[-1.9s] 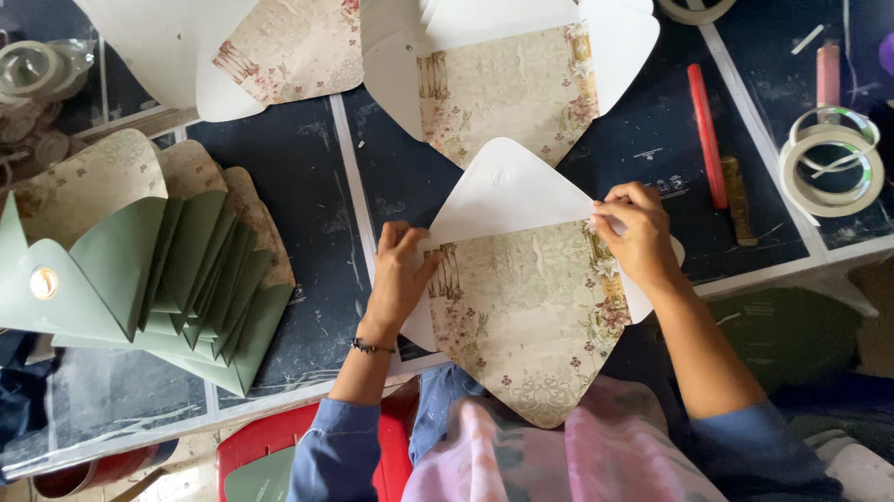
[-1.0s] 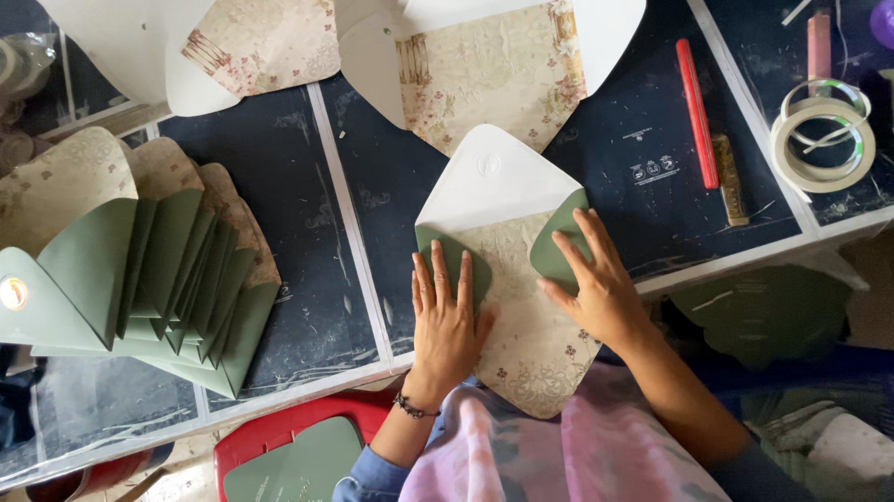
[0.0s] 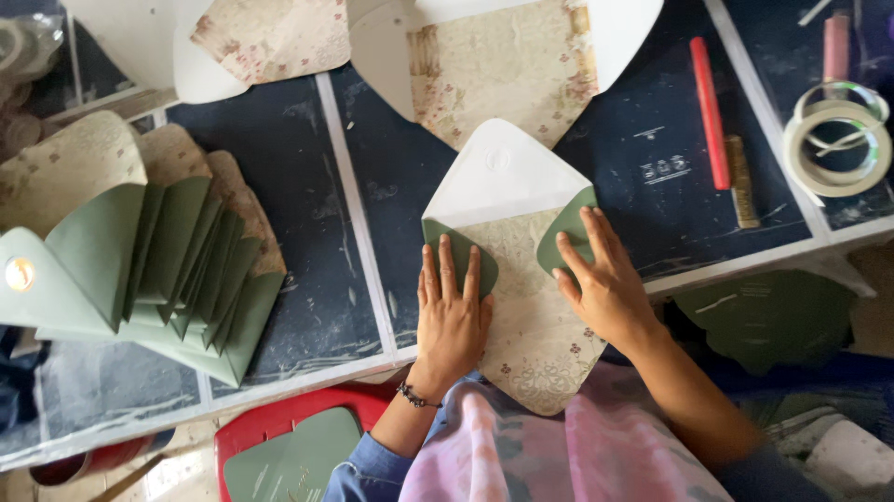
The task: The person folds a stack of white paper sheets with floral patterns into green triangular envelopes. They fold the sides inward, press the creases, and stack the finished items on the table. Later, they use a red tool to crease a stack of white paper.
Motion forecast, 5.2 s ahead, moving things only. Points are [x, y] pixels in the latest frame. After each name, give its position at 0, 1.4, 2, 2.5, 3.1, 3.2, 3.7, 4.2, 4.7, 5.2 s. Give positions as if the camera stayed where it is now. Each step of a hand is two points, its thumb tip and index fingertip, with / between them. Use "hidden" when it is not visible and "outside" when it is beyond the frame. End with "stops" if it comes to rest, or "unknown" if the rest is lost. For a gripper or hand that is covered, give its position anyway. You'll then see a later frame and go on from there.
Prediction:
green envelope with floral lining: [518, 269] [520, 279] [526, 292] [7, 198] [54, 235] stops
green envelope with floral lining: [503, 59] [503, 59] [503, 59] [503, 59] [501, 105] [503, 156] [521, 261] stops
left hand: [490, 299]/[476, 250] [531, 273]/[535, 228] [497, 271]/[486, 211] [14, 280]/outside [195, 239]/[200, 235] [345, 213]/[327, 174] [450, 231]/[423, 204] [452, 245]/[421, 216] [448, 245]/[421, 220] [427, 256]/[420, 218]
right hand: [559, 270]/[560, 237] [526, 250]/[530, 221] [566, 235]/[576, 200] [644, 131]/[646, 121] [628, 130]/[624, 155] [633, 185]/[631, 211] [615, 244]/[624, 238] [591, 209]/[602, 189] [593, 210]/[598, 196] [612, 223]/[608, 190]

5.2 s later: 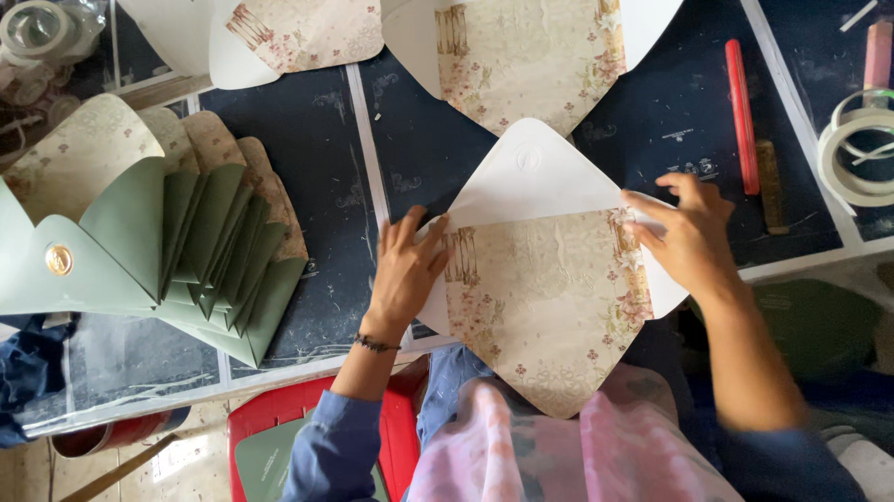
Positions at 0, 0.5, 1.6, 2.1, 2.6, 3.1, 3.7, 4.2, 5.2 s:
green envelope with floral lining: [542, 268] [538, 272] [542, 270] [543, 270] [546, 273] [545, 282] [537, 285] [567, 313] [545, 293]
green envelope with floral lining: [531, 45] [531, 45] [531, 45] [531, 45] [531, 45] [531, 45] [531, 45] [531, 45] [536, 83]
left hand: [448, 253]/[443, 215] [489, 303]/[467, 237] [511, 300]/[494, 248] [510, 301]/[493, 248] [486, 256]/[465, 190] [552, 290]/[563, 230] [538, 277]/[513, 213] [498, 276]/[500, 242] [467, 293]/[455, 266]
right hand: [635, 226]/[632, 194] [586, 280]/[605, 232] [570, 282]/[587, 242] [585, 280]/[585, 247] [522, 340]/[511, 272] [524, 344]/[527, 284] [518, 283]/[537, 214] [605, 207]/[602, 193] [656, 86]/[652, 106]

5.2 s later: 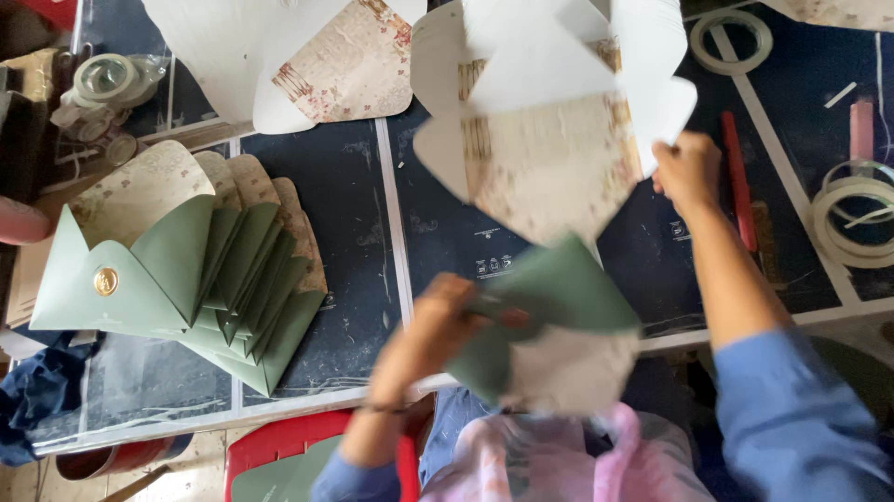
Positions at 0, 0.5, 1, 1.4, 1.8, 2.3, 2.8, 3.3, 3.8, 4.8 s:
green envelope with floral lining: [552, 332] [126, 245] [147, 238] stops
green envelope with floral lining: [548, 139] [549, 255] [552, 282] [556, 298] [558, 303] stops
left hand: [477, 328]/[467, 302] [115, 291]/[90, 318] [379, 232]/[384, 202] [477, 255]/[465, 237] [476, 261]/[462, 250] [462, 276]/[466, 255] [492, 321]/[469, 267] [528, 331]/[516, 283] [526, 331]/[518, 284] [519, 328]/[513, 283]
right hand: [658, 144]/[655, 162] [654, 307]/[652, 329] [664, 276]/[666, 271] [630, 251]/[640, 233] [627, 257]/[633, 242] [638, 265]/[635, 240] [619, 307]/[629, 270] [586, 311]/[598, 279] [588, 314]/[596, 280] [532, 369]/[526, 300]

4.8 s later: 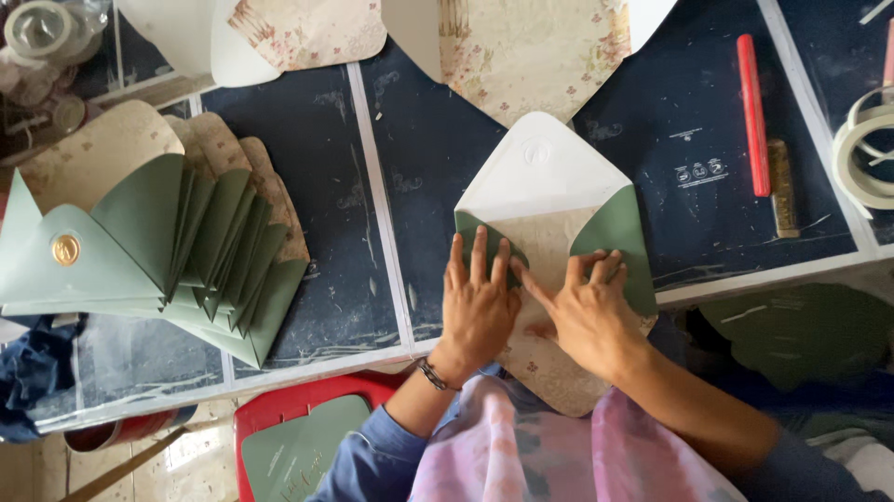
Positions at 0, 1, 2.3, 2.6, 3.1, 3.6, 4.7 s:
green envelope with floral lining: [550, 265] [551, 282] [45, 213] [85, 233] [91, 223] stops
green envelope with floral lining: [531, 35] [531, 35] [531, 35] [528, 22] [539, 214] [551, 258] [552, 264]
left hand: [511, 290]/[503, 243] [555, 278]/[565, 236] [41, 280]/[26, 317] [80, 281]/[46, 330] [431, 217]/[409, 168] [470, 226]/[448, 206] [419, 270]/[409, 248]
right hand: [525, 332]/[517, 261] [548, 248]/[555, 222] [654, 48]/[661, 54] [646, 34]/[639, 58] [670, 240]/[670, 269] [636, 206]/[646, 175] [682, 229]/[691, 211]

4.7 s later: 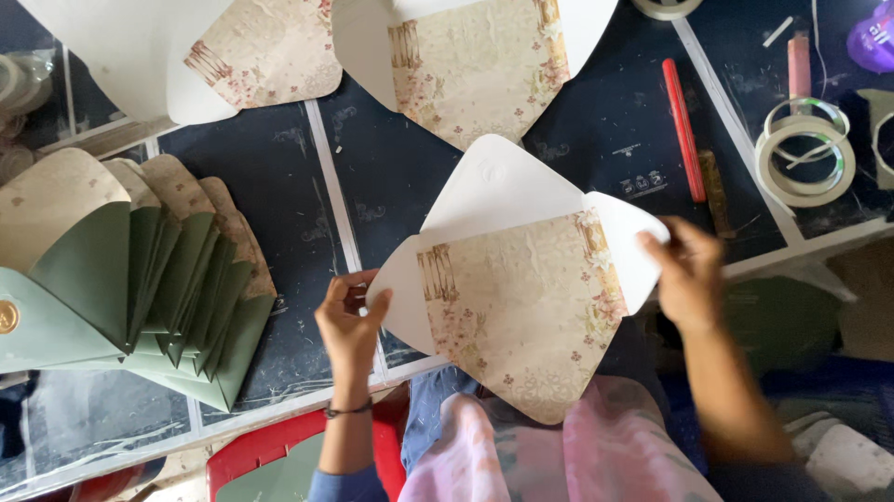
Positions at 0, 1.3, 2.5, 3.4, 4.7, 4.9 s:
green envelope with floral lining: [517, 279] [515, 277] [527, 294] [517, 293] [86, 266] [108, 263]
left hand: [392, 294]/[380, 273] [492, 309]/[466, 261] [507, 273]/[516, 223] [492, 276]/[473, 223] [67, 333]/[6, 317] [65, 313]/[58, 329]
right hand: [636, 237]/[643, 220] [549, 280]/[556, 246] [503, 346]/[492, 286] [529, 268]/[543, 209] [616, 212]/[616, 211] [477, 258]/[472, 245]

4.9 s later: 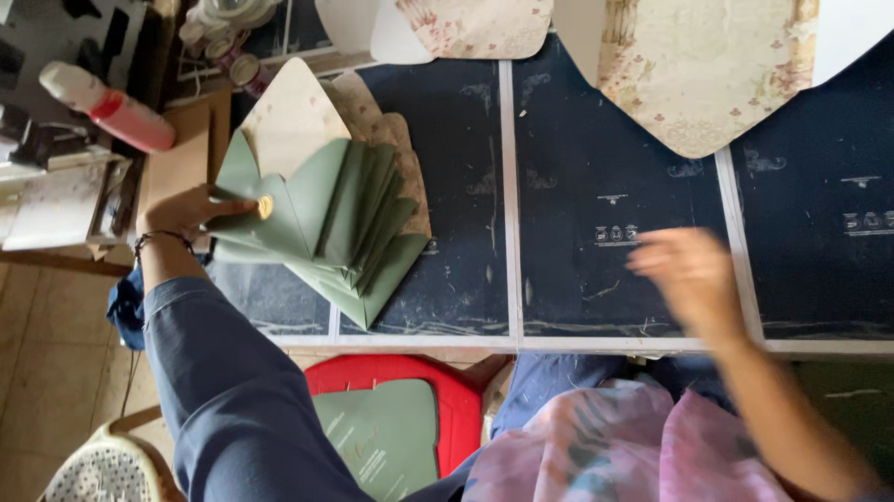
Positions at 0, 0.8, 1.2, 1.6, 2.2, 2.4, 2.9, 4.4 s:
stack of green envelopes: [328, 195] [377, 213] [448, 215] [617, 125] [644, 203] [642, 218] [630, 223] outside
left hand: [256, 206]/[243, 219] [334, 257]/[306, 216] [407, 273]/[363, 214] [493, 235]/[432, 128] [559, 242]/[544, 203] [551, 272]/[512, 192] [550, 295]/[549, 258] [859, 375]/outside
right hand: [650, 252]/[644, 238] [400, 229]/[452, 216] [516, 242]/[521, 220] [728, 242]/[812, 140] [720, 249]/[756, 189] [736, 284]/[775, 207] [696, 321]/[714, 282] outside

